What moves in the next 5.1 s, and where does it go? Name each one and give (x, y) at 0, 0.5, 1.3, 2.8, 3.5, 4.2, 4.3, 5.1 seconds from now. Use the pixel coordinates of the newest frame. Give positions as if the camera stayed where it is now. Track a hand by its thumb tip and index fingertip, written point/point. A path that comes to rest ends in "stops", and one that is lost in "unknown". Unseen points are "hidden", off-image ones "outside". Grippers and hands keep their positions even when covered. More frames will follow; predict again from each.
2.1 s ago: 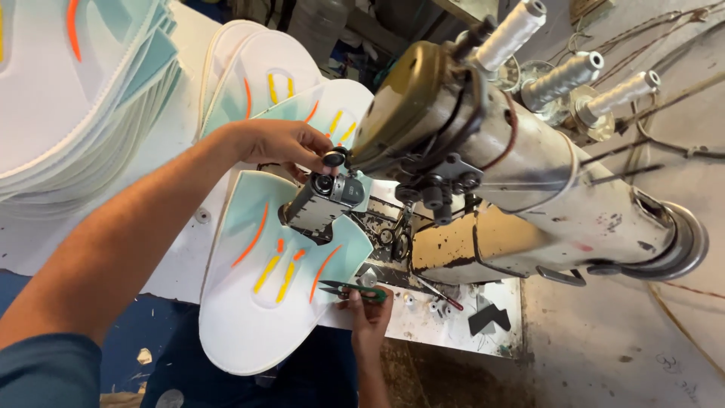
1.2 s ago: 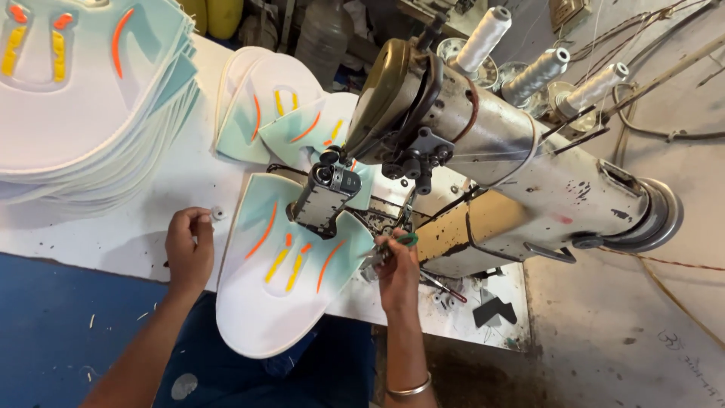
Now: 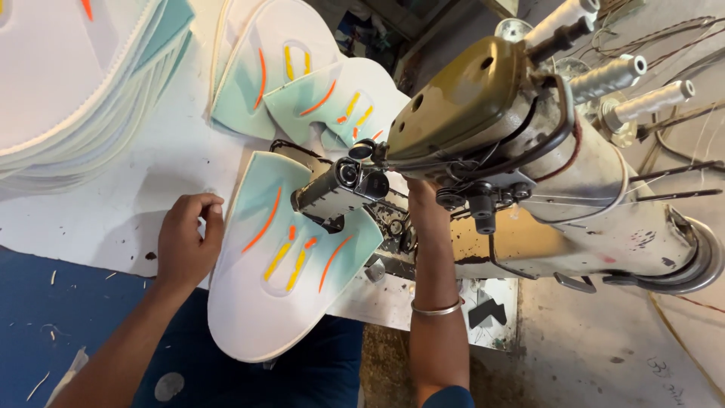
right hand: (410, 180)/(405, 167) (406, 176)/(403, 164) (410, 181)/(400, 171) (412, 183)/(407, 179) (395, 175)/(399, 169) (395, 174)/(393, 174) (393, 178)/(395, 174) (390, 178)/(396, 174)

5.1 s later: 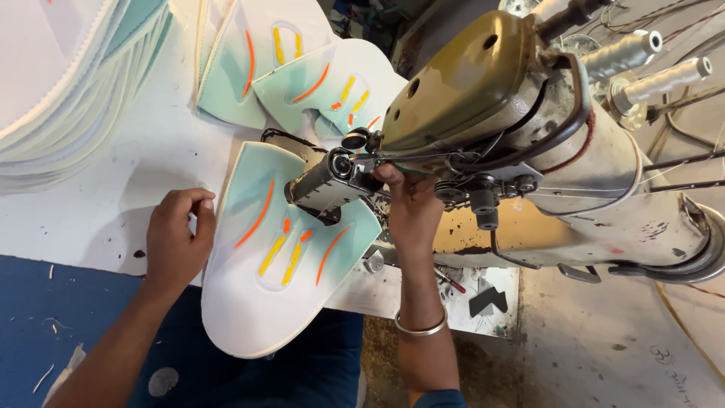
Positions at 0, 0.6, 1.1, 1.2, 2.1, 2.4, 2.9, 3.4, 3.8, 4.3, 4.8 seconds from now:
green thread snips: (394, 165) (400, 173) (392, 174) (405, 185) (383, 264) (382, 264) (378, 263) (375, 266) (373, 265) stops
left hand: (209, 204)/(209, 198) (208, 204)/(208, 198) (208, 204)/(208, 199) (208, 204)/(207, 199) (349, 166)/(351, 157) (318, 138)/(312, 136) (350, 177)/(348, 156) (359, 161)/(356, 155) (329, 146)/(323, 143) (327, 152)/(326, 153) (339, 172)/(344, 156)
right hand: (384, 167)/(391, 162) (383, 172)/(385, 171) (375, 176)/(398, 169) (386, 181)/(413, 175) (382, 267)/(394, 260) (380, 265)/(392, 258) (375, 265)/(388, 257) (373, 265)/(386, 258) (370, 266)/(384, 259) stops

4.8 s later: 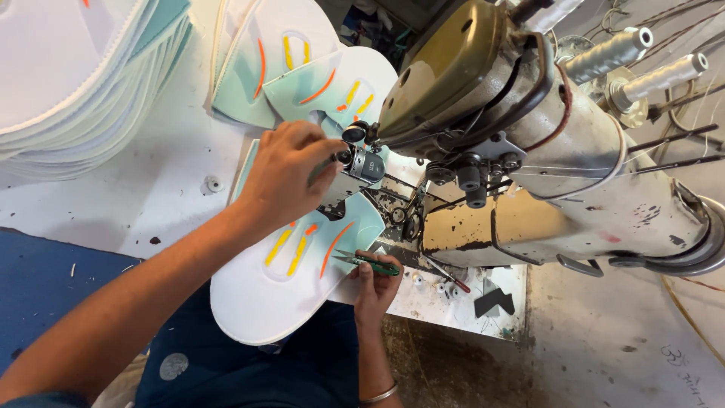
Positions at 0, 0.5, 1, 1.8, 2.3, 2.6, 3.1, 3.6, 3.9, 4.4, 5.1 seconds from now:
green thread snips: (368, 263) (366, 263) (367, 264) (406, 257) hidden hidden hidden (386, 153) stops
left hand: (334, 162)/(339, 146) (321, 155)/(334, 146) (319, 166)/(327, 139) (331, 144)/(320, 155) (336, 141)/(332, 153) (335, 144)/(332, 149) (334, 147)/(331, 147) (334, 148)/(331, 147) (333, 149)/(329, 146) (332, 148)/(330, 145) (335, 151)/(334, 135)
right hand: (367, 264)/(380, 257) (365, 265)/(378, 258) (365, 266)/(379, 257) (407, 254)/(411, 250) (421, 155)/(419, 147) (398, 149)/(394, 149) (399, 150)/(394, 151) (396, 154)/(400, 147) (402, 154)/(404, 148) (396, 153)/(389, 153) (397, 154)/(398, 150)

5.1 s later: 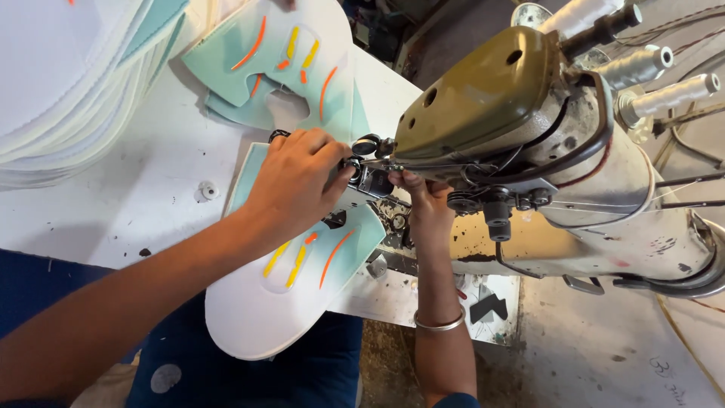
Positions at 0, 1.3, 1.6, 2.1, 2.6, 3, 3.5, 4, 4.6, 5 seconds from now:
green thread snips: (397, 169) (508, 269) (559, 273) (650, 280) outside (546, 301) (299, 317) (269, 183) (330, 136) (316, 149)
sewing machine handwheel: (703, 261) (703, 261) (699, 258) (705, 259) (714, 270) outside outside (703, 258) (705, 255) (710, 255)
left hand: (346, 171)/(346, 155) (348, 178)/(346, 168) (347, 176)/(345, 166) (348, 175)/(347, 164) (348, 176)/(345, 165) (314, 292)/(306, 277) (303, 332)/(300, 315) (276, 184)/(269, 169) (341, 146)/(334, 137) (326, 163)/(320, 148)
right hand: (408, 170)/(408, 165) (522, 275)/(528, 265) outside outside/(722, 234) outside (629, 297)/(594, 285) outside/(357, 350) outside/(717, 257) (714, 221)/(699, 226) (719, 223)/(708, 224)

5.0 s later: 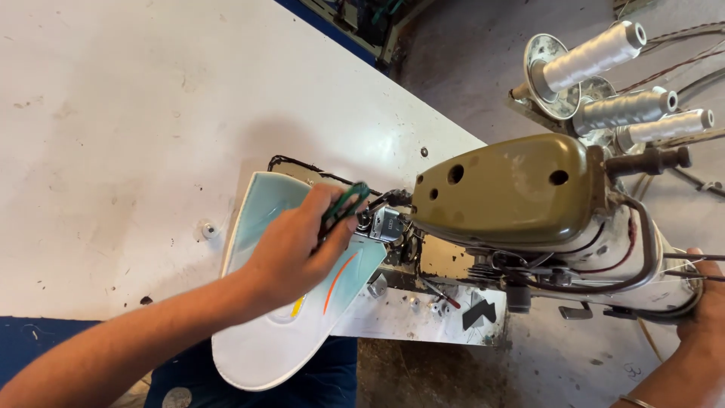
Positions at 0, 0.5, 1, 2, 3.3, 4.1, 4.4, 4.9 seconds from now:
green thread snips: (343, 211) (358, 253) (374, 263) (384, 145) (377, 158) (370, 157) (374, 159) (375, 148)
sewing machine handwheel: (688, 290) (680, 297) (691, 294) (694, 296) (701, 306) stops
left hand: (354, 227)/(346, 208) (361, 263)/(368, 228) (358, 273)/(361, 254) (391, 153)/(381, 143) (389, 173)/(372, 156) (385, 169)/(365, 143) (387, 176)/(370, 142) (383, 165)/(364, 140)
right hand: (697, 258)/(686, 256) (696, 263)/(686, 268) (703, 259)/(692, 266) (705, 266)/(696, 269) (711, 274)/(694, 278) (714, 270)/(696, 270) (715, 270)/(697, 271) (717, 276)/(700, 274)

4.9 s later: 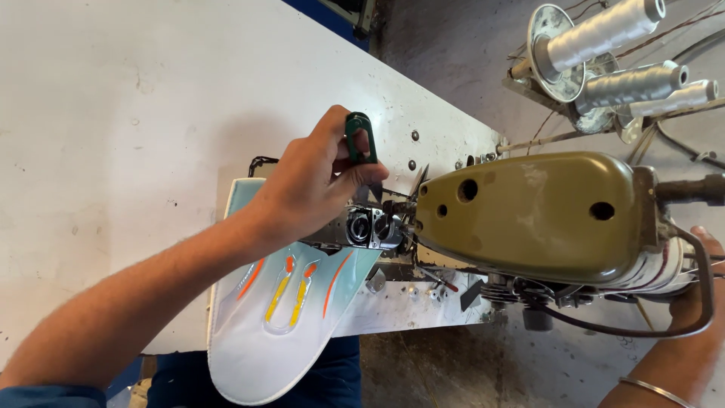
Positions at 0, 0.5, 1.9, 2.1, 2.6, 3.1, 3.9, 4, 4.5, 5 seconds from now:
green thread snips: (365, 154) (371, 163) (372, 167) (370, 157) (373, 161) (372, 160) (359, 163) (351, 166) (365, 159) (368, 159)
left hand: (376, 172)/(352, 146) (389, 182)/(361, 154) (390, 184)/(364, 156) (388, 176)/(363, 144) (391, 180)/(366, 151) (388, 179)/(363, 150) (376, 178)/(349, 158) (374, 185)/(345, 166) (387, 177)/(358, 151) (385, 181)/(360, 153)

